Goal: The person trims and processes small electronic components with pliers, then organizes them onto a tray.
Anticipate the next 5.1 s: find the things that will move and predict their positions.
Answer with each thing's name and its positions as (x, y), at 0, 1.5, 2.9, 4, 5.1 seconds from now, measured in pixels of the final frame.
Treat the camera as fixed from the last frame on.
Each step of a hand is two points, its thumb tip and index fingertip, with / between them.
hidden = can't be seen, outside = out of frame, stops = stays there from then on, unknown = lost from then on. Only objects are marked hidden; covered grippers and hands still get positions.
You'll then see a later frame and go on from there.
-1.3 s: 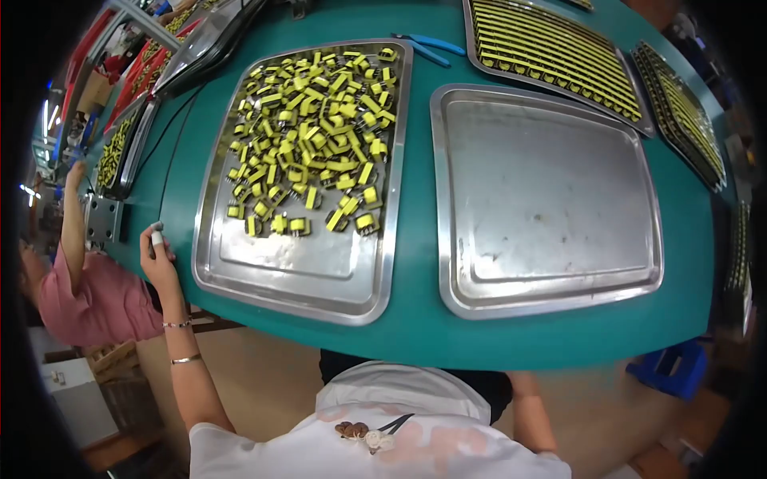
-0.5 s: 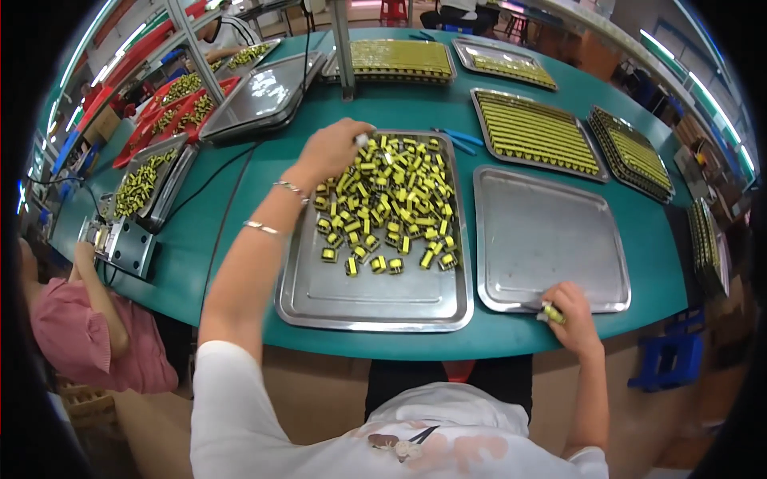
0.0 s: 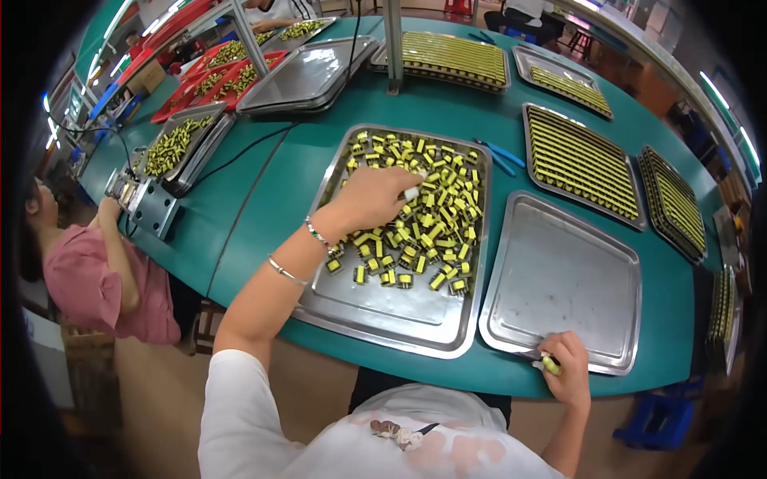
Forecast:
pliers with yellow-taped handles: (542, 360) (549, 336) (550, 316) (557, 273) (451, 381)
dark square metal plate: hidden (402, 330) (442, 324) (409, 338) (365, 379)
small yellow and black transformer: hidden (426, 311) (466, 307) (435, 325) (388, 367)
left hand: (403, 199)/(419, 179) (414, 321)/(428, 295) (461, 313)/(469, 289) (432, 336)/(436, 304) (396, 377)/(390, 351)
right hand: (548, 365)/(546, 351) (536, 343)/(535, 326) (548, 331)/(555, 310) (560, 285)/(564, 276) (477, 388)/(467, 370)

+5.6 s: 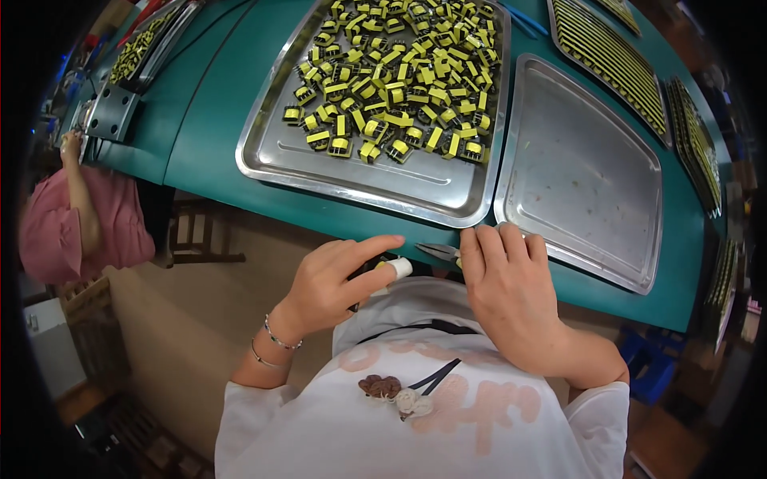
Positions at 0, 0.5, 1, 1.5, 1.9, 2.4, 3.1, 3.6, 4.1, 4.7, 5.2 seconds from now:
pliers with yellow-taped handles: (447, 254) (460, 254) (460, 256) (460, 256) (478, 274) (532, 268) (559, 233) (554, 234) (552, 226) (543, 234) (565, 206)
dark square metal plate: (363, 271) (380, 278) (392, 283) (390, 280) (388, 278) (409, 239) (481, 201) (481, 205) (488, 199) (467, 213) (489, 213)
small yellow and black transformer: (386, 262) (398, 272) (406, 278) (411, 272) (426, 260) (456, 236) (522, 198) (520, 201) (526, 194) (510, 207) (537, 207)
left hand: (376, 276)/(391, 268) (391, 283)/(407, 278) (395, 287)/(413, 282) (400, 288)/(418, 276) (386, 286)/(405, 276) (452, 253)/(461, 206) (528, 225)/(509, 178) (528, 225)/(507, 180) (538, 216)/(517, 176) (517, 235)/(498, 185) (535, 204)/(529, 173)
right hand: (485, 274)/(477, 237) (499, 272)/(489, 227) (496, 272)/(488, 228) (497, 276)/(488, 228) (516, 292)/(502, 239) (522, 287)/(526, 248) (558, 251)/(567, 212) (551, 251)/(561, 225) (547, 246)/(556, 216) (538, 249)/(550, 224) (548, 223)/(537, 193)

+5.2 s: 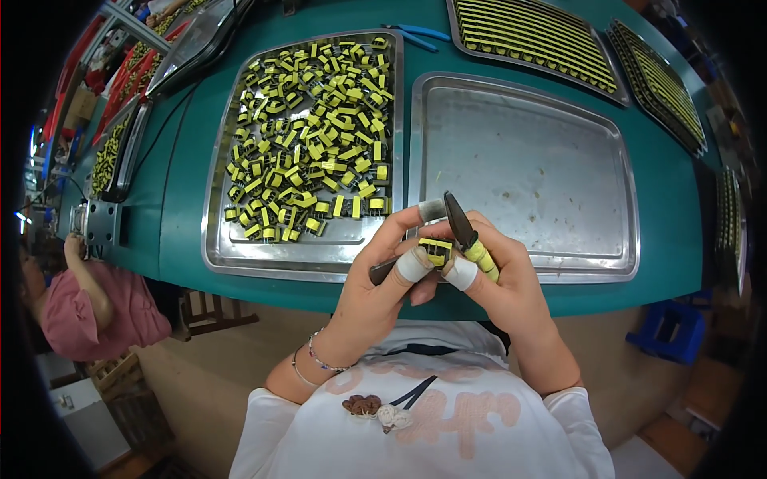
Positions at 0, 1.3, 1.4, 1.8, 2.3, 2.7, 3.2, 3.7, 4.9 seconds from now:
pliers with yellow-taped handles: (469, 238) (486, 249) (476, 238) (487, 235) (452, 258) (460, 273) (472, 279) (465, 276) (512, 171)
dark square metal plate: (383, 271) (382, 264) (393, 270) (359, 240) (372, 247) (390, 253) (402, 261) (398, 270) (346, 245)
small yellow and black transformer: (435, 250) (423, 247) (437, 255) (449, 249) (410, 252) (420, 261) (430, 265) (419, 273) (484, 168)
left hand: (421, 254)/(430, 213) (432, 263)/(416, 211) (429, 266)/(426, 211) (314, 211)/(351, 173) (273, 234)/(388, 155) (305, 241)/(405, 158) (333, 278)/(408, 159) (332, 306)/(410, 161) (346, 228)/(358, 197)
right hand: (446, 265)/(437, 233) (457, 268)/(455, 231) (451, 267)/(439, 232) (439, 271)/(444, 232) (415, 269)/(416, 235) (447, 281)/(424, 248) (454, 285)/(435, 253) (433, 291)/(428, 261) (508, 189)/(495, 149)

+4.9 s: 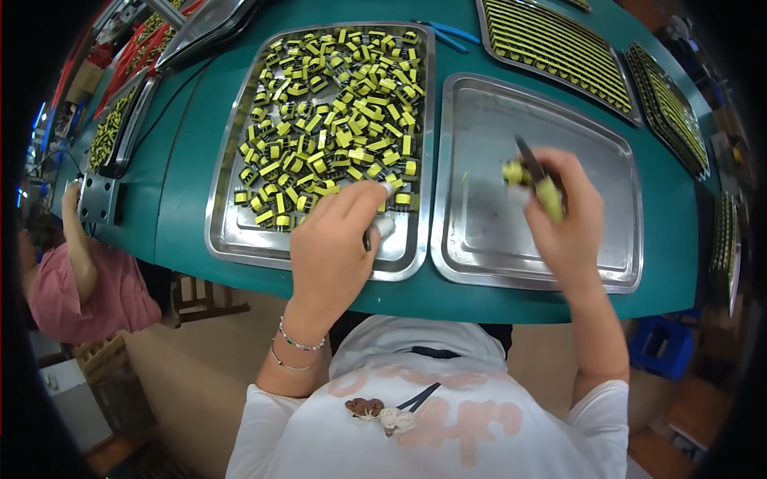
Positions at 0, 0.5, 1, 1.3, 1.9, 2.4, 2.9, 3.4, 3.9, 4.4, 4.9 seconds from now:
pliers with yellow-taped handles: (541, 180) (468, 83) (471, 85) (492, 99) (480, 248) (479, 253) (470, 268) (477, 270) (465, 270) stops
dark square metal plate: (367, 239) (371, 242) (331, 228) (354, 233) (378, 238) (381, 245) (382, 258) (374, 253) (371, 261) (376, 259) (379, 265)
small yellow and black transformer: (515, 174) (496, 133) (480, 103) (471, 89) stops
small yellow and black transformer: hidden hidden (358, 221) (384, 217) (433, 228) (430, 241) (431, 259) (419, 251) (416, 254) (419, 251) (422, 254)
left hand: (366, 221)/(385, 190) (379, 229)/(388, 200) (384, 229)/(368, 198) (373, 204)/(397, 184) (414, 228)/(430, 197) (436, 257)/(433, 217) (437, 278)/(433, 240) (435, 277)/(410, 227) (443, 280)/(411, 238) stops
right hand: (534, 197)/(528, 157) (477, 94)/(471, 74) (480, 98)/(471, 75) (492, 114)/(494, 94) (486, 266)/(483, 236) (487, 271)/(482, 240) (494, 280)/(488, 256) (468, 288)/(479, 262) (468, 285)/(471, 261) stops

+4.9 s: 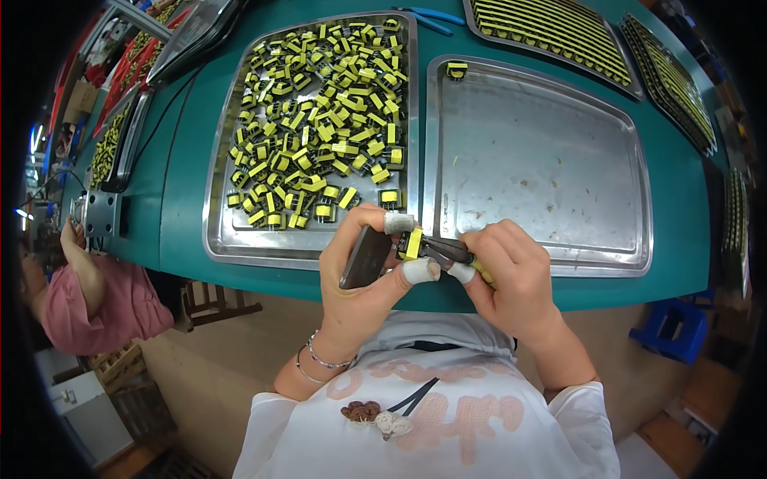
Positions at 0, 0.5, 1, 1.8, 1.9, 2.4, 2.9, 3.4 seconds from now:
pliers with yellow-taped handles: (461, 254) (475, 230) (476, 232) (462, 251) (459, 256) (458, 259) (437, 287) (533, 125)
dark square metal plate: (366, 257) (383, 254) (377, 231) (385, 241) (386, 241) (393, 249) (407, 270) (342, 234)
small yellow and black transformer: (410, 244) (439, 247) (424, 240) (419, 243) (416, 246) (412, 254) (463, 184) (502, 126)
left hand: (431, 269)/(399, 225) (422, 241)/(422, 210) (297, 203)/(394, 148) (292, 245)/(397, 149) (295, 247)/(393, 149) (320, 272)/(398, 150) (363, 217)/(436, 181) (338, 215)/(350, 187)
right hand: (461, 271)/(467, 245) (443, 267)/(434, 231) (426, 263)/(430, 218) (441, 263)/(427, 223) (439, 269)/(426, 228) (436, 269)/(429, 242) (448, 279)/(417, 258) (526, 144)/(519, 108)

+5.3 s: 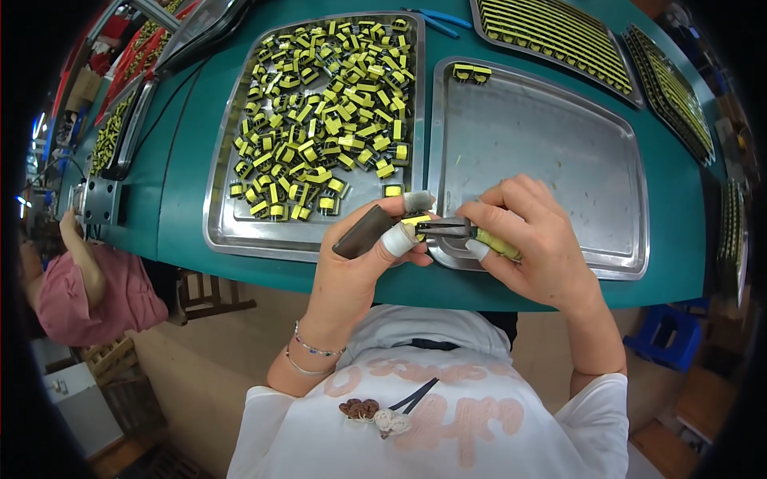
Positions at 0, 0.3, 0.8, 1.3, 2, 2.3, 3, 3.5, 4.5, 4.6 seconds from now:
pliers with yellow-taped handles: (470, 231) (469, 246) (470, 243) (468, 247) (466, 248) (466, 249) (481, 221) (450, 246) (450, 289) (443, 300)
dark square metal plate: (363, 232) (369, 240) (365, 241) (362, 243) (361, 251) (363, 253) (371, 235) (382, 234) (418, 236) (405, 311)
small yellow and black transformer: (416, 226) (422, 239) (415, 226) (409, 222) (408, 230) (408, 229) (450, 236) (416, 238) hidden hidden
left hand: (407, 231)/(412, 201) (414, 245)/(419, 212) (423, 245)/(409, 200) (423, 245)/(400, 207) (424, 251)/(401, 213) (422, 250)/(401, 209) (341, 210)/(384, 186) (290, 226)/(390, 145) (378, 231)/(436, 189) (414, 243)/(444, 205)
right hand: (493, 247)/(473, 213) (495, 254)/(477, 226) (469, 260)/(473, 230) (462, 264)/(469, 234) (458, 265)/(467, 234) (461, 261)/(472, 237) (449, 256)/(442, 221) (419, 256)/(422, 220) (444, 279)/(418, 265) (438, 285)/(416, 272)

